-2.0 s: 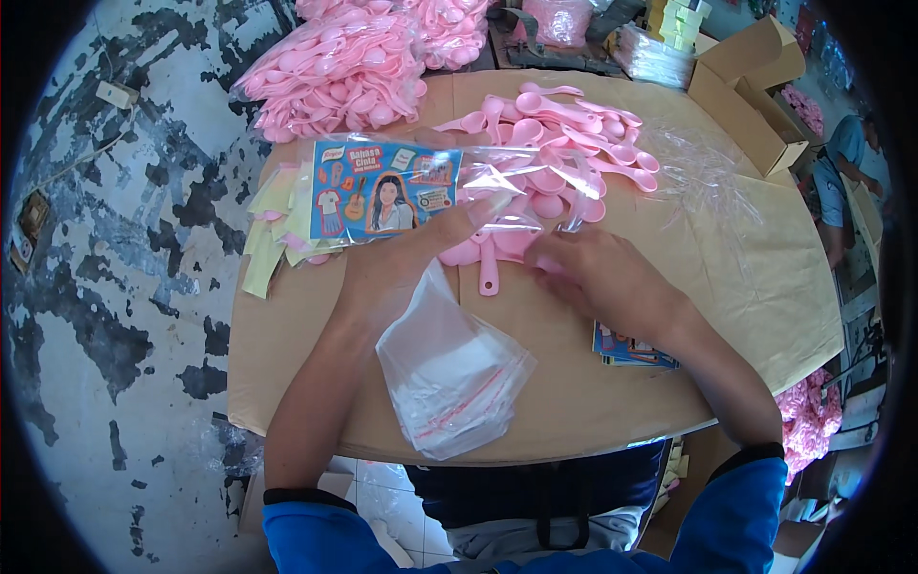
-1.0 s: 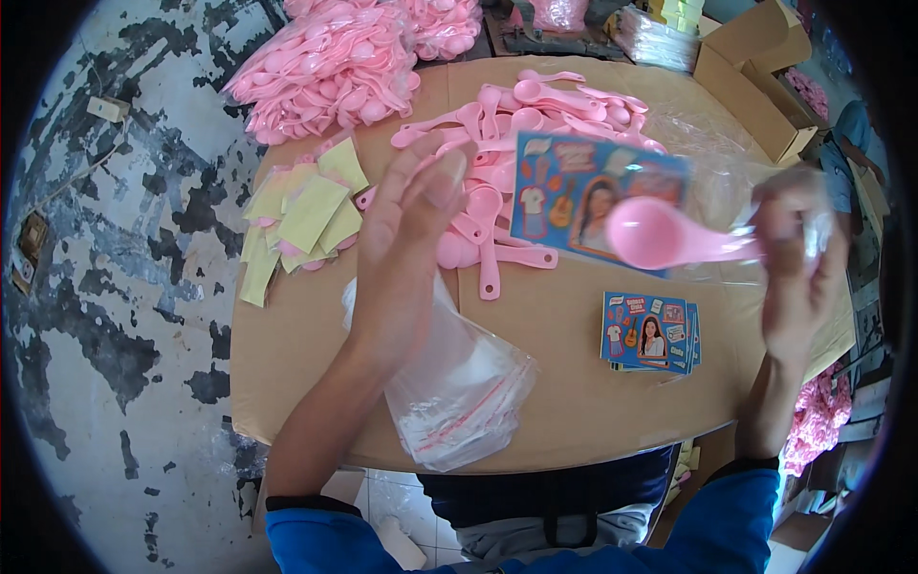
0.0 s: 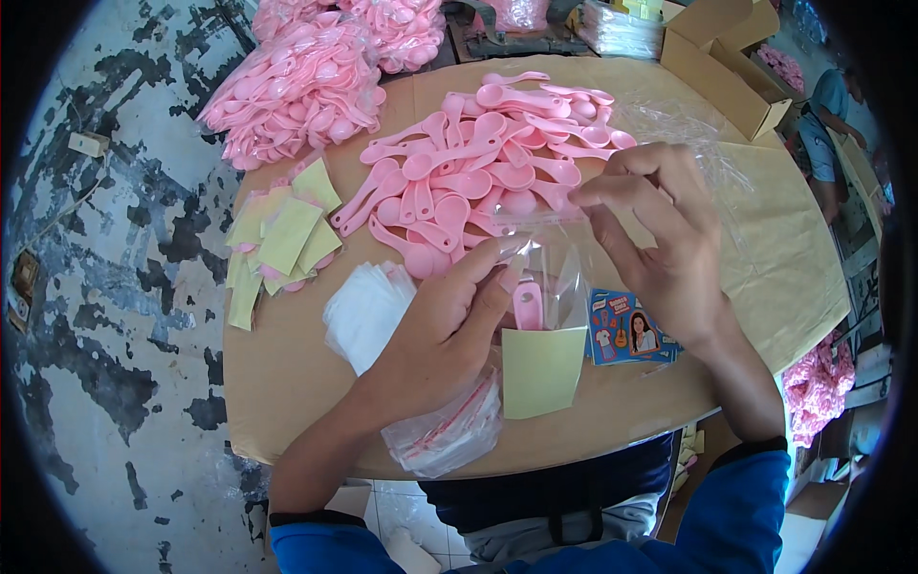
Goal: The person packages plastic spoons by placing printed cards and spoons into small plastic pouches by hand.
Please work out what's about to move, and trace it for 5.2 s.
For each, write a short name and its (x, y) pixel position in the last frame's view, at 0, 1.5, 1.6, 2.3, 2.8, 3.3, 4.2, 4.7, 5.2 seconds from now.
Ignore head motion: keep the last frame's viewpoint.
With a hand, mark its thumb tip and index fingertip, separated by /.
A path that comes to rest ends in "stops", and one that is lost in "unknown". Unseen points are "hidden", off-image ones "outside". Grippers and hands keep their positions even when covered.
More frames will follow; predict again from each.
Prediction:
clear plastic pouch: (545, 309) (528, 295) (521, 281) (537, 309) (540, 299) (532, 306) (515, 290) (525, 283) (539, 296)
blue printed card with yellow back: (544, 370) (535, 333) (521, 333) (536, 335) (541, 319) (531, 323) (512, 312) (523, 321) (541, 323)
pink plastic spoon: (529, 313) (503, 269) (504, 269) (524, 278) (520, 264) (516, 264) (498, 249) (514, 263) (522, 270)
left hand: (510, 276)/(528, 248) (467, 221)/(499, 209) (473, 219)/(504, 207) (506, 248)/(525, 232) (501, 253)/(524, 229) (479, 266)/(517, 261) (481, 237)/(498, 208) (495, 249)/(507, 231) (503, 251)/(519, 234)
right hand: (589, 212)/(579, 188) (689, 129)/(684, 128) (700, 114)/(680, 106) (559, 266)/(539, 245) (575, 247)/(543, 224) (595, 255)/(557, 258) (577, 251)/(548, 280) (554, 262)/(550, 197) (558, 260)/(540, 237)

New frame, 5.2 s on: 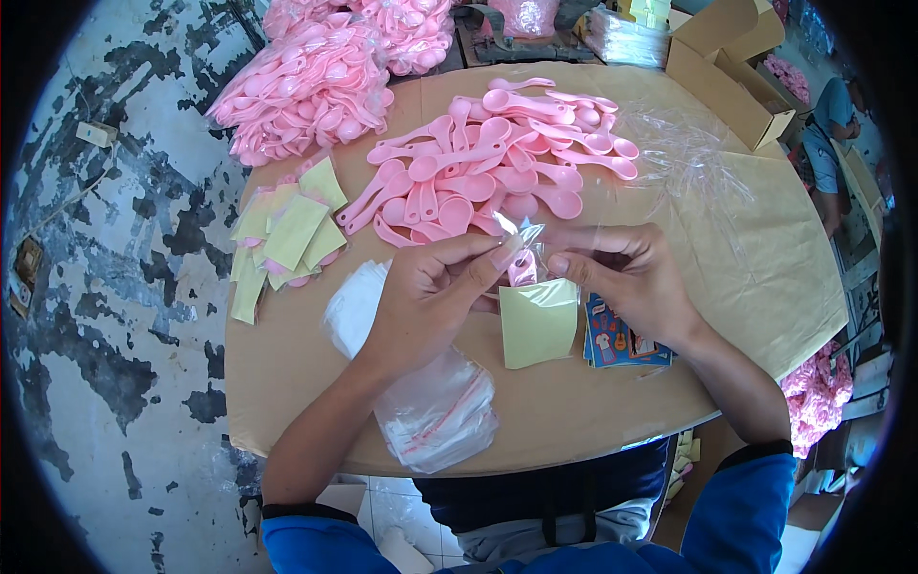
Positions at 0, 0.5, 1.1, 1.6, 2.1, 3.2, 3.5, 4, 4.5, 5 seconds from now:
clear plastic pouch: (538, 297) (537, 307) (531, 321) (548, 318) (300, 189) (327, 238) stops
blue printed card with yellow back: (539, 323) (537, 328) (530, 341) (548, 334) (303, 201) (327, 245) stops
pink plastic spoon: (522, 271) (517, 261) (503, 283) (523, 275) (281, 131) hidden hidden hidden hidden hidden
clear plastic pouch: hidden hidden hidden hidden (411, 364) (488, 280) (489, 249) (442, 234) (457, 248) (506, 253)
blue printed card with yellow back: (627, 334) (627, 334) (627, 334) (627, 334) (627, 334) (627, 334) (627, 334) (618, 248) (533, 252) (514, 256)
left hand: (504, 252)/(521, 236) (505, 246)/(525, 220) (484, 270)/(521, 266) (507, 306)/(512, 294) (268, 165)/(271, 149) (444, 387)/(457, 362) (466, 220)/(505, 216) (428, 200)/(458, 187) (457, 224)/(487, 204) (478, 231)/(505, 222)
right hand: (557, 262)/(541, 240) (568, 251)/(544, 226) (602, 279)/(579, 285) (600, 260)/(584, 254) (484, 339)/(485, 302) (529, 275)/(524, 270) (591, 295)/(582, 269) (616, 264)/(613, 246) (544, 262)/(524, 246) (546, 286)/(525, 271)

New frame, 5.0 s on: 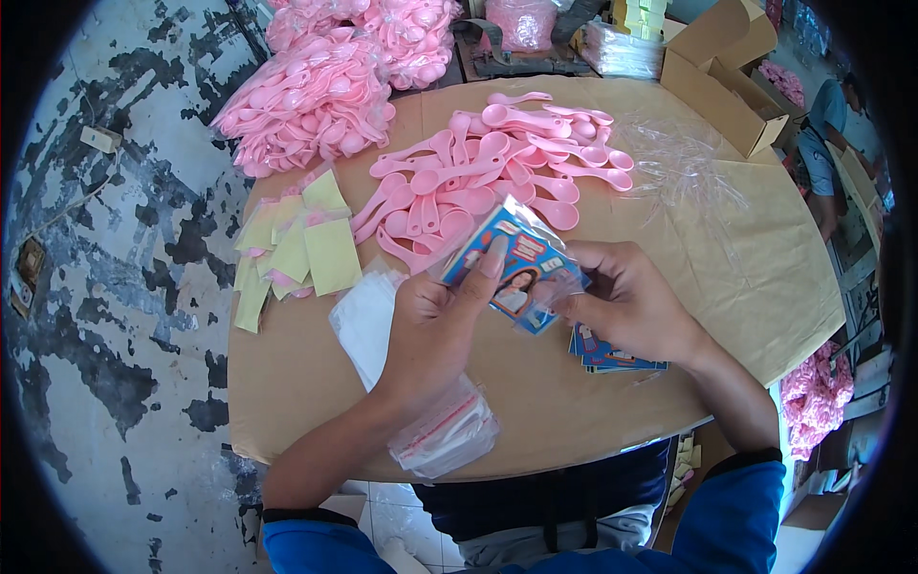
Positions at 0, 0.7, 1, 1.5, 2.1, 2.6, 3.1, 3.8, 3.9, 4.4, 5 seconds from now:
clear plastic pouch: (505, 263) (500, 264) (500, 276) (432, 271) (372, 213) (412, 231) (421, 256) (534, 189) (550, 211) (521, 275) (513, 292)
blue printed card with yellow back: (512, 265) (487, 267) (473, 277) (371, 281) (317, 228) (353, 237) (360, 257) (471, 201) (488, 224) (556, 303) (507, 349)
pink plastic spoon: hidden hidden hidden hidden (472, 250) (494, 225) (494, 249) (588, 194) (589, 219) (520, 271) (520, 309)
left hand: (479, 242)/(504, 234) (450, 245)/(479, 217) (463, 255)/(468, 212) (509, 308)/(493, 235) (398, 196)/(365, 155) (416, 224)/(403, 164) (440, 256)/(425, 185) (374, 193)/(402, 177) (348, 182)/(380, 166) (524, 323)/(527, 279) (478, 253)/(498, 245)
right hand: (543, 294)/(524, 280) (525, 267)/(513, 268) (517, 283)/(514, 281) (552, 246)/(520, 269) (478, 254)/(491, 236) (540, 212)/(520, 220) (536, 289)/(523, 250) (670, 175)/(641, 134) (679, 180)/(657, 140) (581, 185)/(564, 153) (538, 226)/(526, 208)

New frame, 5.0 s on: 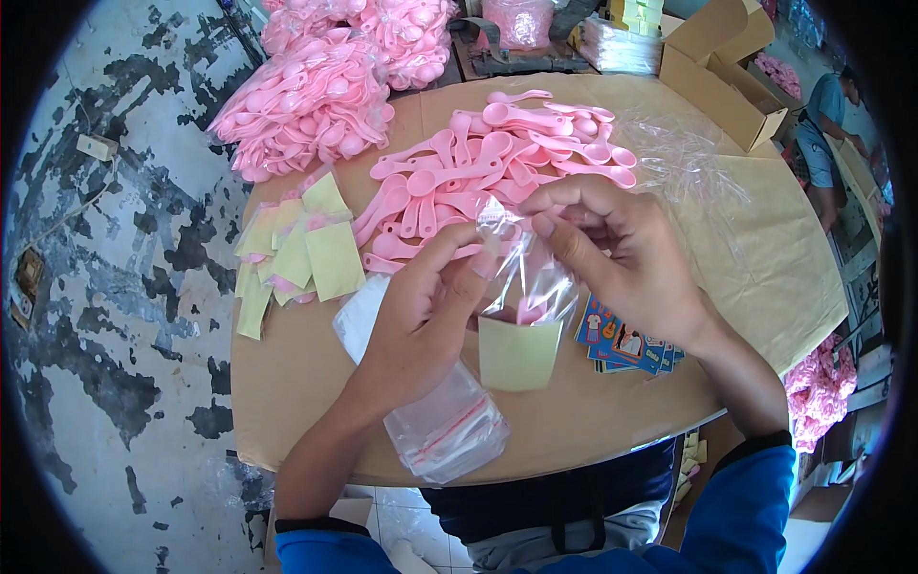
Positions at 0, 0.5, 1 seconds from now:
clear plastic pouch: (524, 294) (533, 332) (541, 333)
blue printed card with yellow back: (519, 353) (531, 366) (535, 369)
pink plastic spoon: (531, 311) (546, 312) (554, 314)
left hand: (487, 255)/(506, 246) (492, 292)/(505, 250) (504, 294)/(523, 250)
right hand: (548, 227)/(535, 208) (533, 261)/(527, 232) (570, 211)/(581, 195)

